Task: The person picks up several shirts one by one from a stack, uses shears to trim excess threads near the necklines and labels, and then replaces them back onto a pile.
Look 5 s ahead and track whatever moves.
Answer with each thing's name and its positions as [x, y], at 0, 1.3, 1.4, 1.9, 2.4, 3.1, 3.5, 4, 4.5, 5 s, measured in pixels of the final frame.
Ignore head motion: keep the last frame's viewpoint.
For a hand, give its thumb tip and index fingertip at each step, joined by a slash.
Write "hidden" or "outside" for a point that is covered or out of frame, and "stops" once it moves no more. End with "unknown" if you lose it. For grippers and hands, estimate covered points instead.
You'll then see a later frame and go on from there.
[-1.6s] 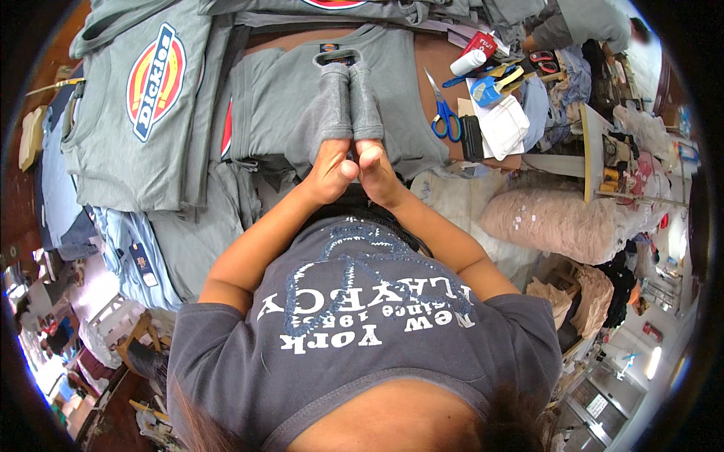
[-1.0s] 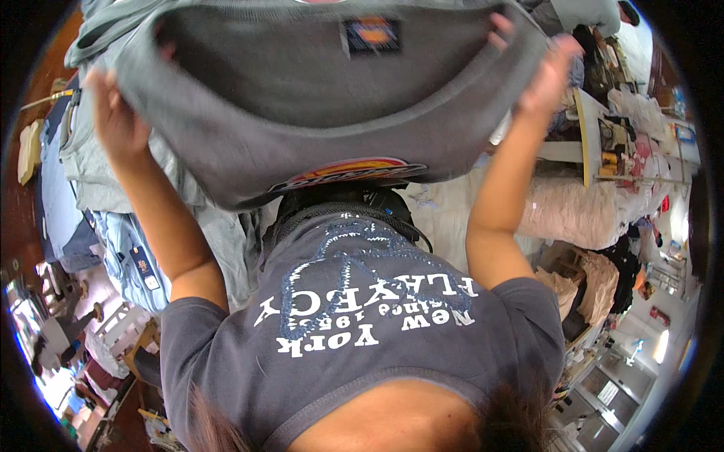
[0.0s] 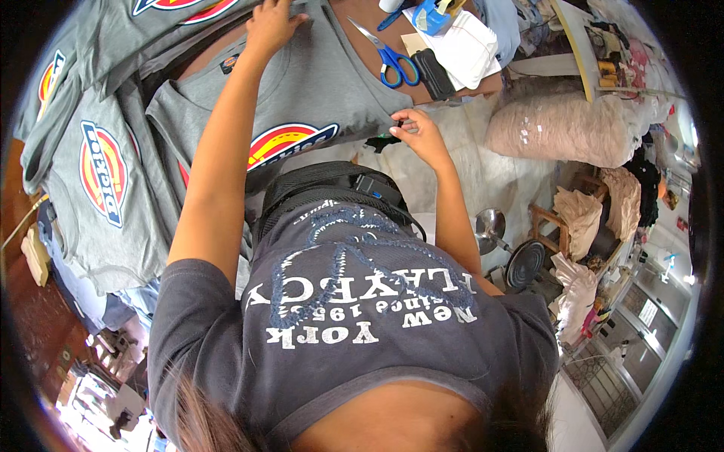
grey sleeveless Dickies logo shirt: [291, 136] [287, 140] [287, 140] [320, 96] [303, 106] [320, 103] [320, 103] [308, 102] [304, 97] [229, 96]
left hand: [301, 14]/outside [224, 70]/[225, 63] [220, 37]/[218, 32] outside [259, 172]/[240, 170] [280, 181]/[275, 167] [280, 182]/[272, 163] [248, 183]/[233, 184] [199, 179]/[195, 189] [52, 240]/[43, 216]
right hand: [394, 132]/[397, 120] [371, 150]/[380, 141] [374, 149]/[382, 143] [422, 77]/[431, 64] [183, 81]/[185, 61] [302, 30]/[301, 11] [288, 22]/[286, 8] [401, 56]/[404, 38] [419, 54]/[422, 40] outside

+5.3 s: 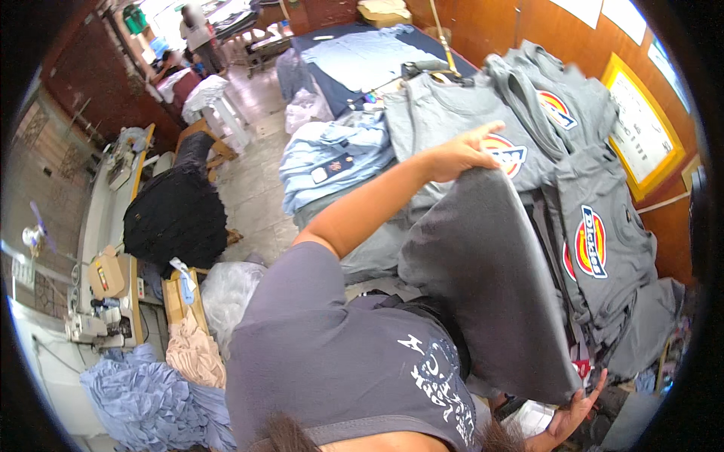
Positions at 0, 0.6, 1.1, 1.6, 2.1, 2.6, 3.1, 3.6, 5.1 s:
grey sleeveless Dickies logo shirt: [520, 288] [545, 268] [649, 177] [579, 235] [581, 236] [581, 236] [581, 236] hidden hidden
grey inside-out sleeveless shirt: [505, 297] [505, 297] [505, 297] [505, 297] [505, 297] [505, 297] [505, 297] [497, 305] [516, 279]
left hand: [502, 170]/[505, 141] [519, 135]/[532, 113] [574, 80]/[583, 78] [538, 153]/[554, 151] [590, 190]/[597, 172] [590, 181]/[600, 173] [493, 241]/[496, 227] [512, 225]/[515, 213] unknown
right hand: [583, 389]/[603, 366] [623, 360]/[625, 351] [682, 284]/[687, 271] [604, 322]/[614, 309] [623, 261]/[635, 261] [626, 258]/[638, 254] [530, 339]/[541, 342] [555, 315]/[560, 315] [630, 306]/[650, 304]

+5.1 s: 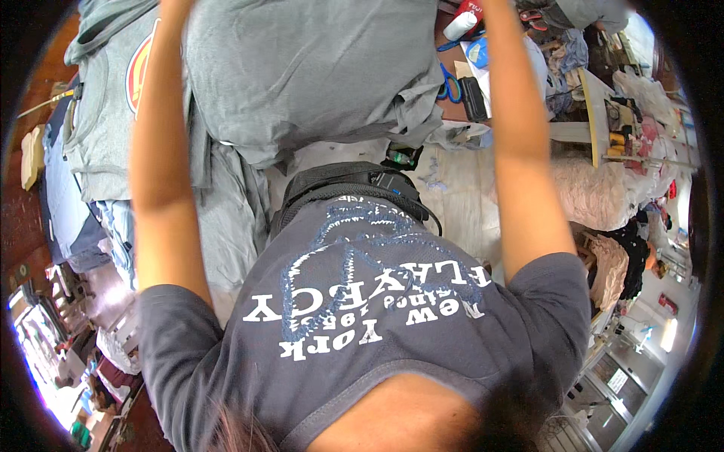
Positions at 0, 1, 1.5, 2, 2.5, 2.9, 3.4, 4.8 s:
grey inside-out sleeveless shirt: [317, 62] [340, 61] [338, 51] [341, 54] [345, 55] [351, 54] [359, 16] [334, 5]
right hand: outside [456, 70]/[455, 66] [446, 98]/[433, 77] [471, 122]/[465, 115] [457, 102]/[465, 95] [447, 96]/[460, 82] [460, 93]/[461, 82] [451, 96]/[460, 76]

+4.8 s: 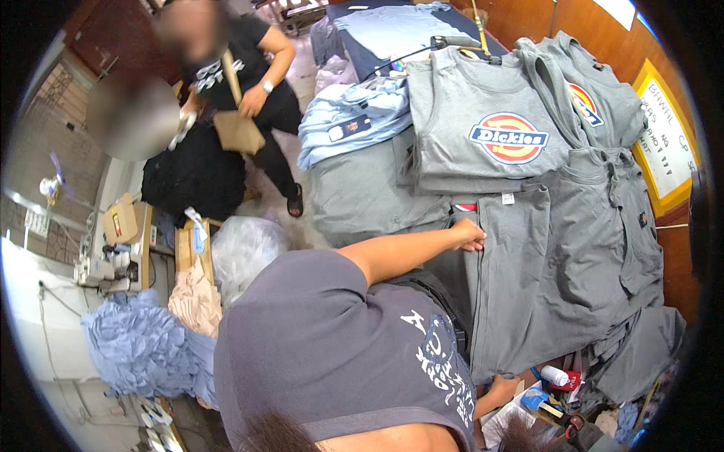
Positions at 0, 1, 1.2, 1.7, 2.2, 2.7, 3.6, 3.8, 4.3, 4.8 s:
grey inside-out sleeveless shirt: [560, 266] [555, 279] [543, 276] [543, 272] [544, 269] stops
blue-handled shears: hidden [512, 417] [540, 409] [512, 307] [493, 279] [495, 276] [495, 261] [495, 255] stops
left hand: [487, 236]/[485, 240] [485, 237]/[480, 236] [482, 234]/[478, 232] [485, 236]/[484, 233] [484, 242]/[487, 236] [486, 240]/[488, 235] [485, 227]/[485, 212] stops
right hand: [499, 378]/[517, 380] [503, 409]/[512, 424] [534, 412]/[545, 424] [507, 309]/[523, 299] [482, 294]/[501, 285] [482, 287]/[502, 277] [482, 274]/[501, 266] [481, 269]/[501, 261] stops

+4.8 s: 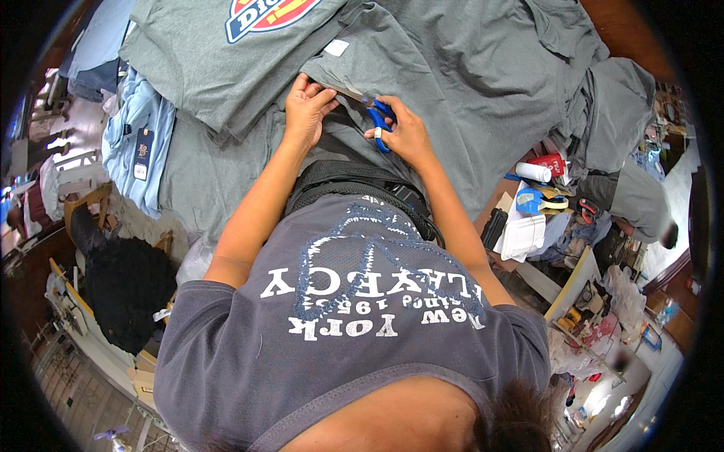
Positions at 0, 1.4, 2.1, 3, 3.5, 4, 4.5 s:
grey inside-out sleeveless shirt: [443, 79] [441, 79] [440, 80] [427, 97] [437, 122] [427, 131] [421, 114]
blue-handled shears: [373, 106] [370, 106] [362, 101] [435, 129] [481, 194] [484, 213] [473, 220]
left hand: [336, 91]/[325, 71] [331, 84]/[325, 71] [331, 87]/[327, 74] [338, 106]/[323, 90] [321, 50]/[325, 52] [368, 103]/[365, 108] [302, 100]/[316, 74]
right hand: [368, 136]/[383, 103] [368, 129]/[382, 100] [361, 125]/[374, 98] [423, 141]/[441, 125] [466, 200]/[484, 190] [466, 220]/[487, 211] [467, 227]/[481, 214]

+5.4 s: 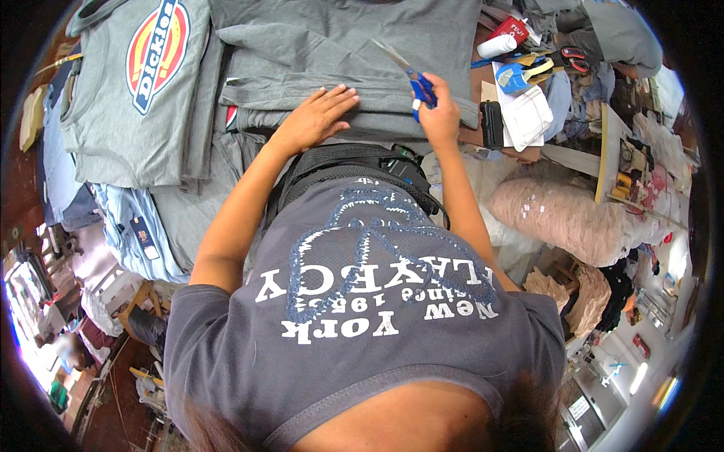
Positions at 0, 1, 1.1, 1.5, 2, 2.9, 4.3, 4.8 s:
grey inside-out sleeveless shirt: [351, 56] [348, 59] [351, 59] [352, 56] [321, 69] [320, 40] [314, 41] [312, 37]
blue-handled shears: [416, 81] [397, 82] [396, 83] [417, 61] [243, 29] [403, 134] [397, 129] [393, 121]
left hand: [343, 123]/[355, 96] [320, 99]/[323, 80] [328, 102]/[330, 84] [328, 115]/[321, 104] [375, 120]/[367, 116] [372, 111]/[366, 94] [362, 100]/[352, 85] [364, 99]/[351, 79]
right hand: [426, 99]/[430, 78] [391, 104]/[409, 76] [392, 110]/[410, 80] [426, 69]/[429, 53] [265, 53]/[260, 16] [394, 156]/[414, 133] [387, 154]/[408, 130] [386, 145]/[405, 122]

